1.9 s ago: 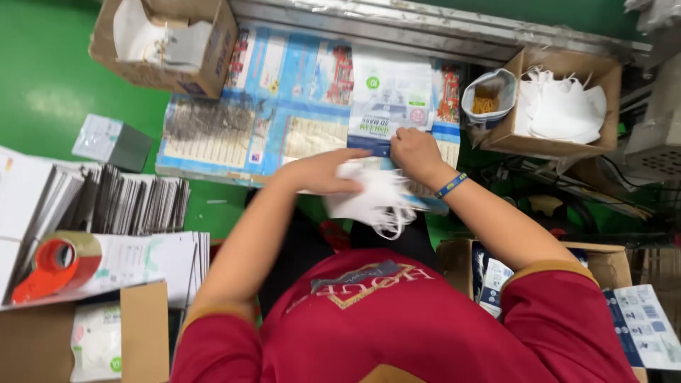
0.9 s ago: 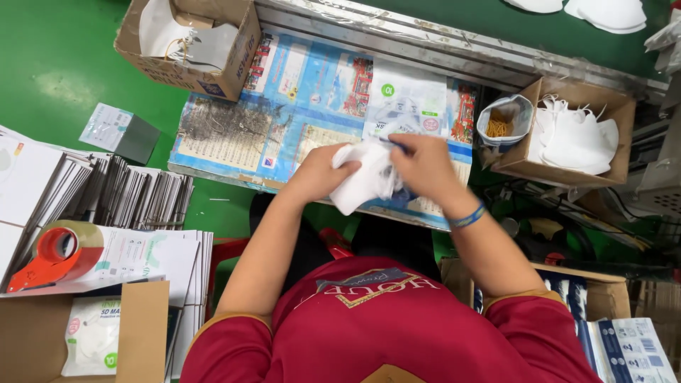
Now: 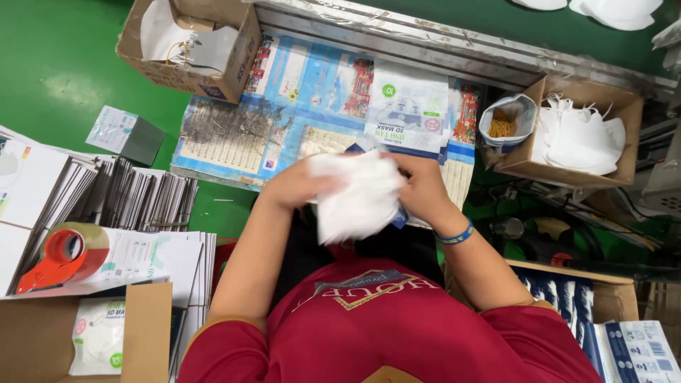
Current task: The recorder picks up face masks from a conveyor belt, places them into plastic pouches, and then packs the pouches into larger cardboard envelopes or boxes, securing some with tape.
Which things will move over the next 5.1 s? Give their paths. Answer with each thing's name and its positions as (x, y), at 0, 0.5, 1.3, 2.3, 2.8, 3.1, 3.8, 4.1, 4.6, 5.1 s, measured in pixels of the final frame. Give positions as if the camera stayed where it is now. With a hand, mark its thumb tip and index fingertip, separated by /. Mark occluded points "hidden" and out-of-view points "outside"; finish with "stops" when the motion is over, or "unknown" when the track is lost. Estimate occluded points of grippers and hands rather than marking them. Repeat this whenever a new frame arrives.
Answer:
stack of white face masks: (356, 197) (349, 181) (318, 160) (367, 171) (361, 155) hidden hidden hidden hidden hidden
stack of white face masks: hidden hidden hidden (531, 5) (531, 5) (531, 5) (531, 5) (531, 5) outside outside
white and blue plastic mask pouch: (392, 191) (387, 143) (408, 129) (406, 145) (401, 148) (377, 220) (377, 222) (366, 170) (286, 90) (286, 90)
left hand: (343, 185)/(358, 160) (340, 170)/(347, 146) (308, 150)/(309, 136) (359, 162)/(372, 145) (367, 168)/(371, 152) (388, 235)/(394, 226) (362, 202)/(354, 200) (333, 144)/(328, 134) outside (412, 5)/outside
right hand: (383, 174)/(378, 152) (373, 179)/(369, 164) (373, 153)/(381, 137) (399, 147)/(391, 141) (368, 176)/(371, 141) (370, 227)/(357, 190) (379, 197)/(380, 196) (392, 134)/(390, 133) (435, 2)/outside outside

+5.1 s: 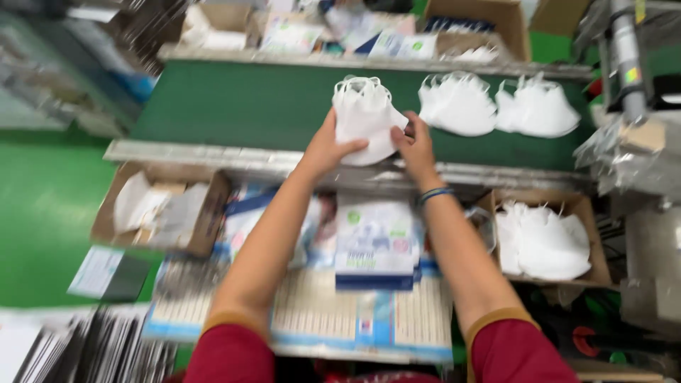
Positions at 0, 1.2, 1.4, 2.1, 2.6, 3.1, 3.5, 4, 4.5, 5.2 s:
stack of white face masks: (367, 122) (303, 318) outside (374, 338) (316, 322) (313, 331) hidden hidden hidden hidden
white and blue plastic mask pouch: (375, 243) (375, 243) (359, 245) (357, 240) (351, 321) (343, 331) outside outside (285, 336) (235, 258)
left hand: (366, 145)/(346, 102) (298, 327)/(304, 308) (292, 328)/(291, 311) (371, 330)/(373, 302) (316, 309)/(325, 285) (317, 324)/(333, 306) outside outside/(325, 370) (263, 285)/(271, 279) (329, 373)/(337, 358)
right hand: (395, 129)/(402, 115) (313, 340)/(303, 306) (375, 270)/(370, 256) (366, 260)/(360, 252) (352, 294)/(346, 281) (318, 357)/(305, 323) outside (358, 382)/(365, 374) (358, 321)/(354, 327) (362, 339)/(359, 339)

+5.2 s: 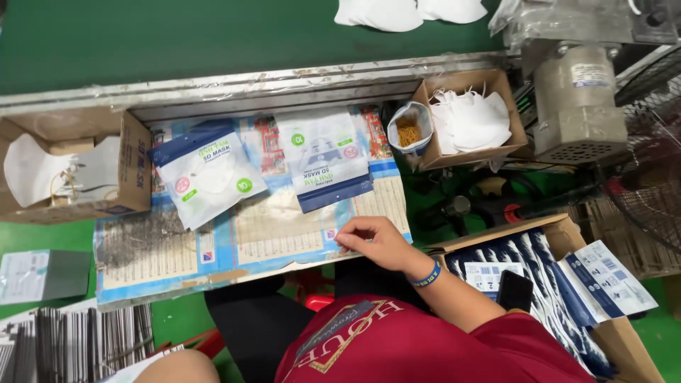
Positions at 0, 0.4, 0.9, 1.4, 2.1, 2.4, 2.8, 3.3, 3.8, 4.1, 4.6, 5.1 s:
stack of white face masks: (378, 13) (378, 13) (378, 13) (378, 13) outside outside outside (294, 198) (334, 202) (260, 308) (376, 233) (371, 242)
white and blue plastic mask pouch: (323, 160) (323, 160) (323, 160) (323, 160) (323, 160) (323, 160) (323, 160) (323, 160) (323, 160) (347, 144) (349, 163) (361, 160)
left hand: (324, 234)/(328, 218) (289, 280)/(294, 271) (305, 270)/(311, 263) (315, 245)/(322, 244) (287, 94)/(275, 81) (296, 12)/(262, 4) (302, 35)/outside (299, 227)/(256, 185) (313, 229)/(295, 193) (284, 246)/(281, 239) (362, 236)/(353, 200) (369, 235)/(361, 199)
right hand: (343, 240)/(340, 243) (345, 241)/(342, 246) (336, 255)/(334, 260) (340, 228)/(339, 226) (305, 49)/(320, 26) (313, 32)/(324, 11) (342, 2)/outside (314, 228)/(299, 178) (325, 232)/(319, 221) (367, 182)/(359, 171) (364, 195)/(367, 192) (359, 178)/(346, 174)

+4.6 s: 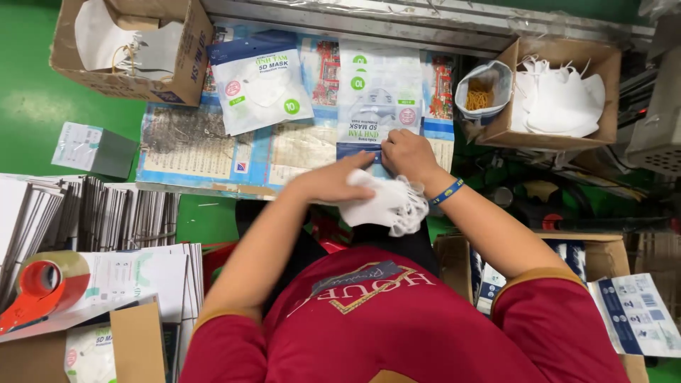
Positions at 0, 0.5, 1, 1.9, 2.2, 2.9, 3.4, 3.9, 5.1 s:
stack of white face masks: (385, 204) (376, 212) (328, 184) hidden hidden hidden hidden hidden hidden
white and blue plastic mask pouch: (377, 115) (395, 114) (398, 139) (352, 241) (349, 228) (372, 218) (349, 217) (250, 83) (241, 67)
left hand: (371, 197)/(371, 156) (378, 197)/(379, 157) (343, 161)/(345, 146) (349, 248)/(353, 246) (340, 224)/(339, 216) (327, 224)/(317, 213) (314, 194)/(307, 187) (293, 146)/(281, 88) (343, 20)/outside
right hand: (385, 153)/(388, 151) (383, 134)/(370, 126) (366, 157)/(364, 136) (348, 237)/(338, 219) (356, 209)/(349, 195) (392, 168)/(388, 165) (378, 178)/(375, 175) (409, 193)/(401, 185) outside

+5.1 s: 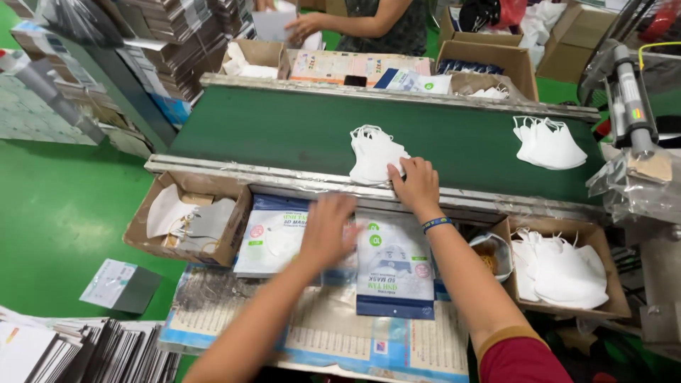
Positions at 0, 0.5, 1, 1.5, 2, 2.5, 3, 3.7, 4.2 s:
stack of white face masks: (377, 156) (389, 175) (327, 354) (335, 365) outside outside (317, 375) outside (327, 382)
white and blue plastic mask pouch: (394, 266) (394, 266) (394, 266) (394, 266) (402, 282) (401, 288) (390, 314) (388, 339) (406, 363)
left hand: (362, 228)/(354, 203) (383, 185)/(373, 160) (343, 366)/(330, 304) (348, 366)/(348, 327) (389, 382)/(398, 339) (402, 382)/(405, 361) (363, 341)/(368, 323) (348, 358)/(362, 334) (378, 368)/(382, 356)
right hand: (389, 169)/(400, 161) (409, 169)/(418, 158) (356, 364)/(353, 332) outside/(365, 345) (416, 331)/(415, 321) (403, 303)/(393, 295) (385, 346)/(379, 323) (391, 346)/(386, 330) (372, 381)/(368, 348)

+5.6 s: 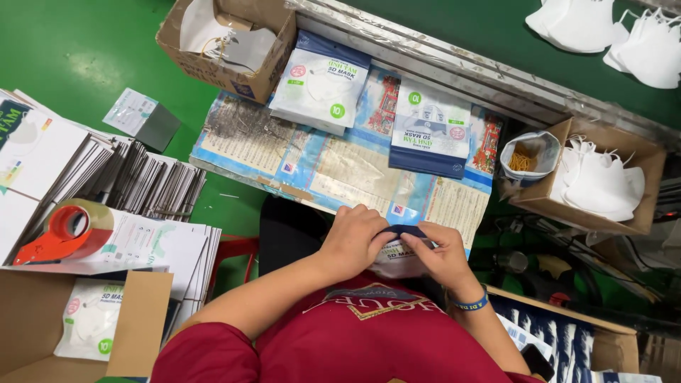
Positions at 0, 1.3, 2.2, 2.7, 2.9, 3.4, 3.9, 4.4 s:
stack of white face masks: (649, 51) (649, 51) outside outside outside (382, 160) (385, 152) (400, 169)
white and blue plastic mask pouch: (399, 253) (336, 57) stops
white and blue plastic mask pouch: (431, 128) (431, 128) (431, 128) (431, 128) (431, 128) (431, 128) (431, 128) (424, 102)
left hand: (394, 239)/(390, 223) (347, 161)/(347, 138) (381, 118)/(383, 93) outside (431, 29)/outside (361, 178)/(353, 116) (362, 184)/(361, 136) (386, 170)/(404, 142)
right hand: (406, 239)/(402, 237) outside (435, 8)/outside outside outside (366, 174)/(369, 151) (375, 187)/(371, 165) (420, 147)/(423, 140)

